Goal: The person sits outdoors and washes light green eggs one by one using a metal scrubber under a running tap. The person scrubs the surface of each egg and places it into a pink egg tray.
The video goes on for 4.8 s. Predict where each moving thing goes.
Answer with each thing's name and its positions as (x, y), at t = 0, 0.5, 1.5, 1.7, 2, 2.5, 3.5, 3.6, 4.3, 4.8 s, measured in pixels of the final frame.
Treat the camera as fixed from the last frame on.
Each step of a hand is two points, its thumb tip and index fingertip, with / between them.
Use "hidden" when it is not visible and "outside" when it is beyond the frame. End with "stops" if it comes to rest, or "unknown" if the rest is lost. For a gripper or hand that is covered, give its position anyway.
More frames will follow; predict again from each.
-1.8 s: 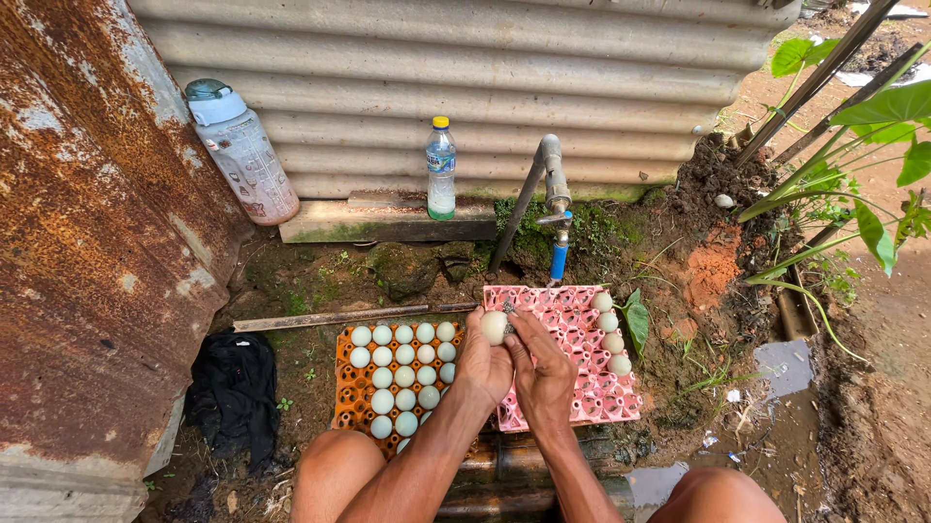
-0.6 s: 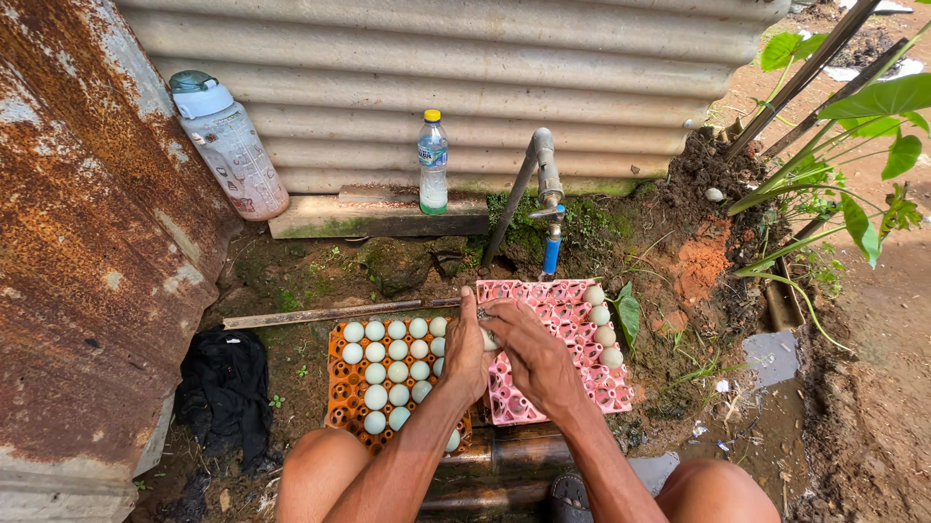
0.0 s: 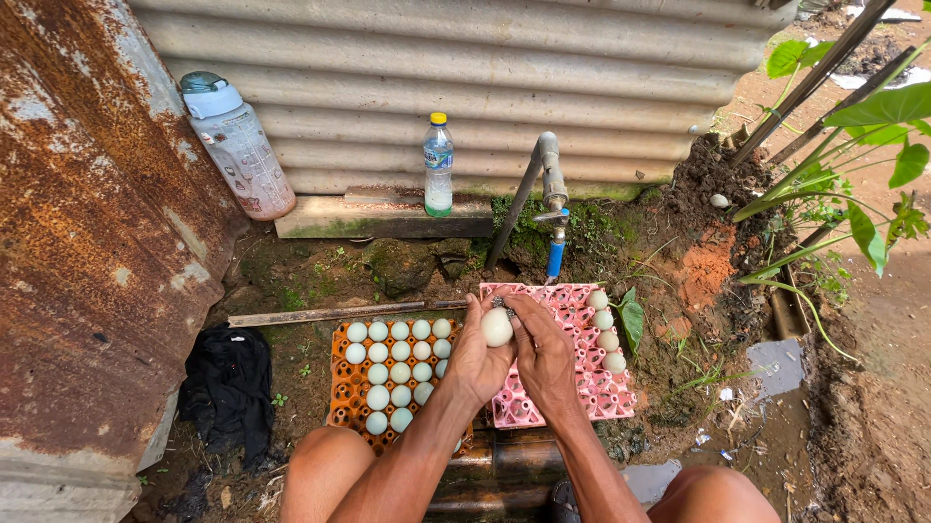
pale cream egg: (496, 327) (480, 325) (480, 323) (481, 319) (484, 311) (505, 319) (498, 324) (501, 319) stops
metal wire scrubber: (502, 305) (486, 313) (543, 293) (536, 289) (553, 292) (530, 318) (521, 318) (527, 314) hidden hidden
left hand: (470, 291)/(506, 284) (484, 299)/(495, 295) (466, 298)/(488, 299) (469, 302)/(483, 295) (474, 297)/(479, 294) (496, 299)/(497, 300) (489, 304)/(493, 297) (493, 303)/(496, 295) (492, 301)/(495, 302) (511, 311)/(505, 286)
right hand: (518, 319)/(505, 300) (488, 348)/(486, 323) (551, 283)/(544, 281) (540, 276)/(537, 269) (554, 282)/(548, 267) (528, 308)/(516, 286) (517, 307)/(503, 290) (526, 305)/(514, 287) (508, 336)/(503, 307) (519, 329)/(506, 306)

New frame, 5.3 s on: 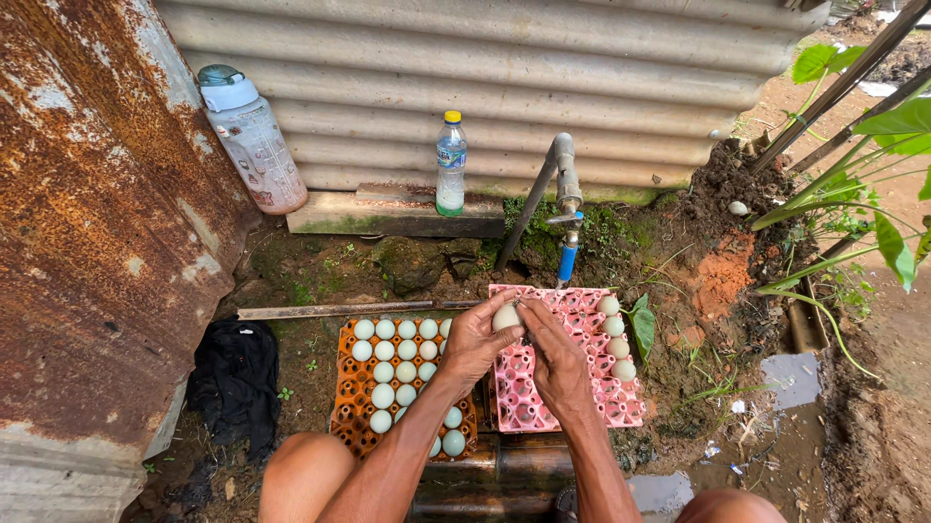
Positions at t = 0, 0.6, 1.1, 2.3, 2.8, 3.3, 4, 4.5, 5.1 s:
pale cream egg: (506, 318) (497, 324) (500, 329) (535, 328) (552, 317) (489, 350) (340, 378) (347, 375) (353, 372)
left hand: (528, 331)/(516, 290) (507, 319)/(503, 298) (514, 330)/(504, 307) (544, 302)/(539, 303) (558, 296)/(551, 289) (496, 328)/(488, 315) (351, 386)/(335, 367) (349, 382)/(343, 365) (346, 375)/(354, 366)
right hand: (535, 333)/(515, 307) (555, 295)/(549, 287) (559, 277)/(557, 276) (552, 297)/(548, 290) (569, 305)/(572, 293) (497, 332)/(497, 320) (477, 369)/(470, 344) (473, 373)/(468, 352) (512, 370)/(512, 357)

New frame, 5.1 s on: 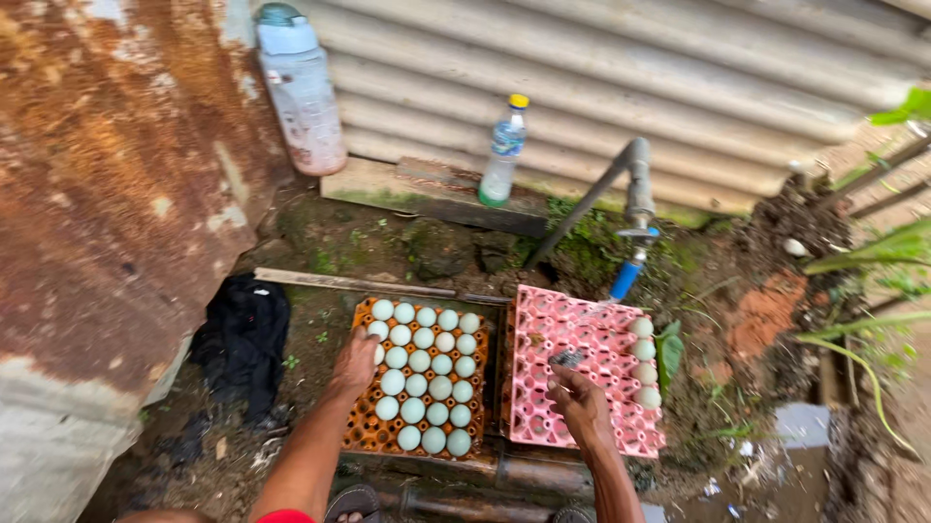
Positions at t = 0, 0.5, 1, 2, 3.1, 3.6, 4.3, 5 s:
light green egg: (647, 397) (648, 394) (649, 391) (591, 326) (609, 305) (550, 304) (551, 327) (569, 332)
metal wire scrubber: (564, 359) (564, 359) (564, 359) hidden hidden (586, 304) (565, 333) hidden
left hand: (367, 355)/(376, 347) (394, 360)/(404, 341) (532, 470)/(532, 438) (566, 310)/(577, 318) (603, 284)/(608, 286) (548, 283)/(559, 291) (547, 305)/(560, 313) (567, 307)/(576, 314)
right hand: (550, 382)/(550, 368) (649, 391)/(653, 387) (641, 395)/(655, 390) (573, 337)/(597, 314) (578, 362)/(576, 359) (604, 293)/(600, 295) (570, 347)/(573, 335) (589, 346)/(578, 336)

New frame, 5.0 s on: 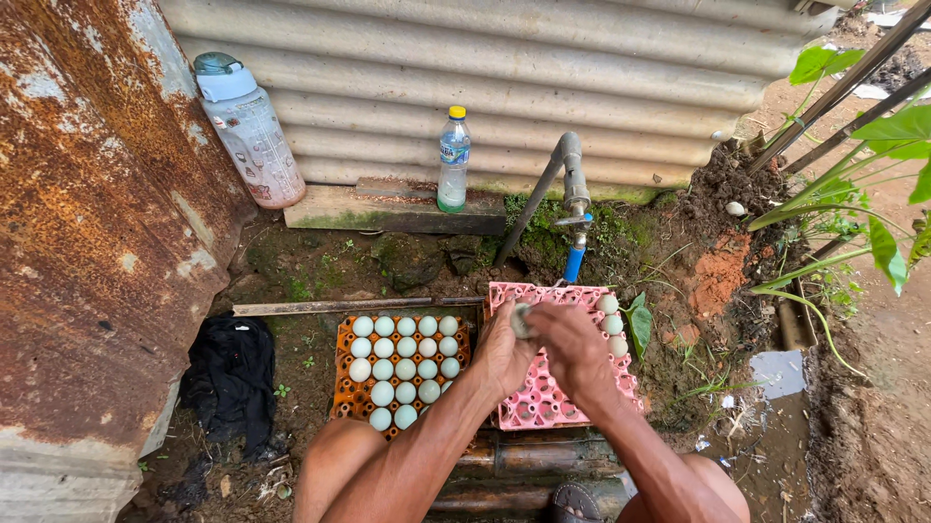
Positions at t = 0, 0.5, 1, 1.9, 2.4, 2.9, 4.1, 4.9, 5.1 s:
metal wire scrubber: hidden hidden hidden (508, 332) (505, 330) (529, 309) hidden hidden (524, 331)
left hand: (515, 298)/(525, 303) (512, 304)/(525, 304) (502, 296)/(522, 304) (497, 298)/(523, 309) (506, 299)/(520, 302) (516, 300)/(529, 297) (504, 303)/(520, 310) stops
right hand: (536, 330)/(524, 323) (528, 329)/(518, 313) (528, 336)/(514, 320) (525, 349)/(509, 341) (518, 348)/(504, 338) (539, 327)/(530, 309) (526, 340)/(514, 330) stops

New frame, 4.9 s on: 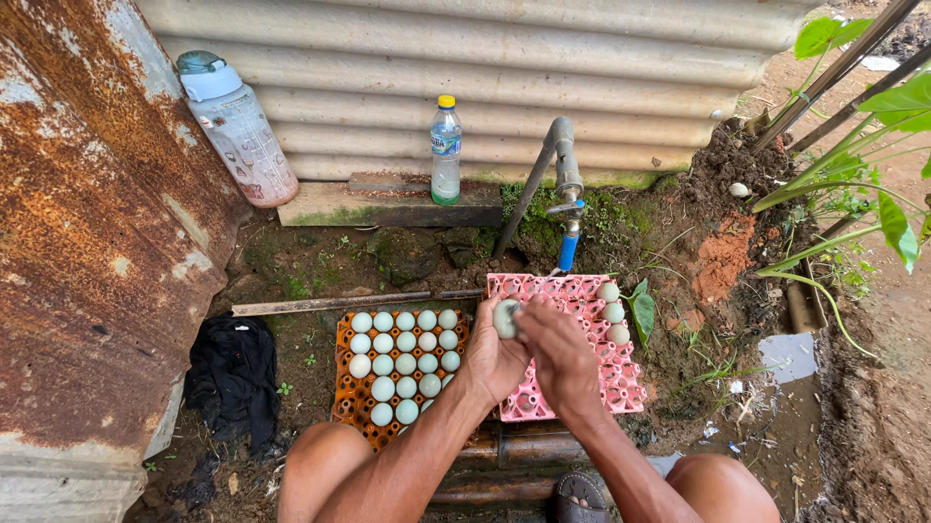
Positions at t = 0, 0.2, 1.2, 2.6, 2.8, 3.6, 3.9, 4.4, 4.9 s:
left hand: (496, 291)/(518, 295) (496, 287)/(515, 297) (495, 294)/(522, 316) (500, 292)/(517, 306) (495, 293)/(517, 308) (505, 282)/(509, 302) (501, 285)/(512, 297) stops
right hand: (525, 334)/(515, 321) (520, 337)/(508, 324) (534, 321)/(524, 309) (530, 330)/(514, 322) (521, 348)/(501, 341) (528, 335)/(516, 325) (531, 329)/(521, 319) stops

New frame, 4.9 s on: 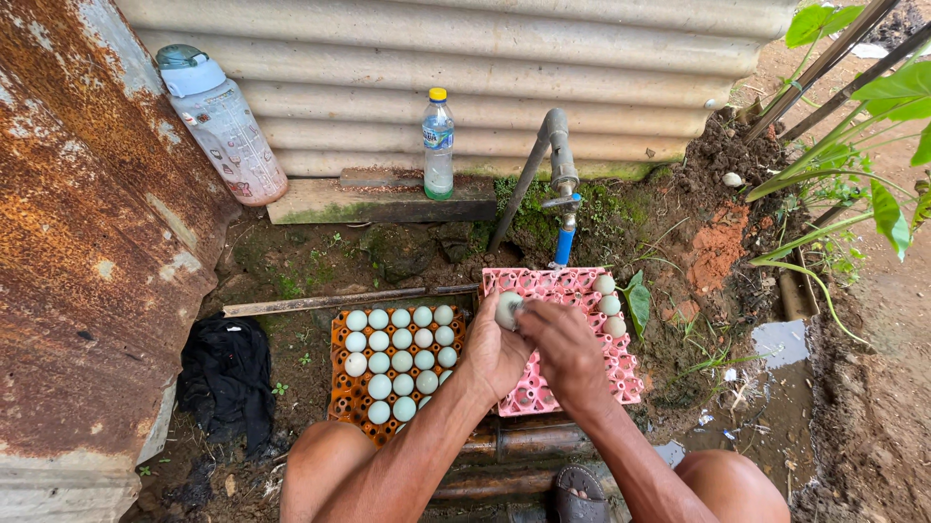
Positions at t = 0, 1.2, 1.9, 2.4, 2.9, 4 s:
metal wire scrubber: hidden (522, 331) (522, 323) (520, 300) hidden (515, 328)
right hand: (531, 327)/(521, 319) (525, 340)/(513, 328) (536, 336)/(521, 326) (528, 306)/(520, 297) (514, 314)/(501, 303) (521, 343)/(507, 330)

